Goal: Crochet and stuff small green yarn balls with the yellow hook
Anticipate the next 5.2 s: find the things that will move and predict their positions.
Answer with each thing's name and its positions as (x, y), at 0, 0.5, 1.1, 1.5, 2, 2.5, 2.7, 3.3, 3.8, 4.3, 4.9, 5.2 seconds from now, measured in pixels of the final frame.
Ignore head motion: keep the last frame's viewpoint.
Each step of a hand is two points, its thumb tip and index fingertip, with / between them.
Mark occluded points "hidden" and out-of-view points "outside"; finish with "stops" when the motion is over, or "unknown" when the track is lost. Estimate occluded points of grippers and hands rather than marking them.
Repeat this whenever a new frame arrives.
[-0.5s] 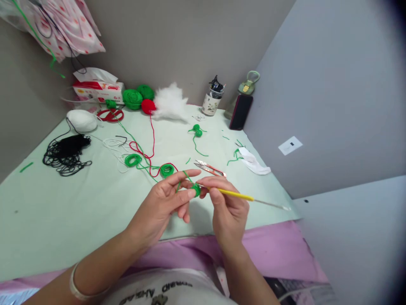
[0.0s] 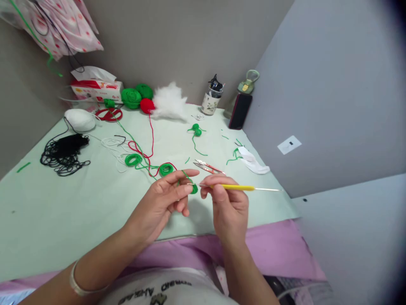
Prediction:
yellow crochet hook: (239, 187) (243, 186) (246, 189) (214, 223) (238, 187) (246, 205) (218, 229) (241, 189) (230, 203) (234, 189) (245, 191) (219, 231)
left hand: (197, 183)/(199, 170) (195, 186)/(197, 172) (193, 181)/(197, 170) (200, 185)/(201, 171) (200, 186)/(202, 174) (197, 187)/(197, 172) (199, 192)/(195, 167) (195, 184)/(196, 169) (202, 190)/(201, 171) (202, 189)/(203, 173) (196, 186)/(198, 173) (199, 189)/(196, 168)
right hand: (215, 184)/(207, 184) (221, 184)/(209, 185) (221, 185)/(211, 186) (202, 194)/(194, 186) (216, 183)/(207, 183) (217, 195)/(206, 190) (200, 200)/(190, 192) (220, 184)/(211, 185) (204, 191)/(195, 186) (212, 184)/(205, 183) (221, 188)/(209, 187) (200, 201)/(189, 193)

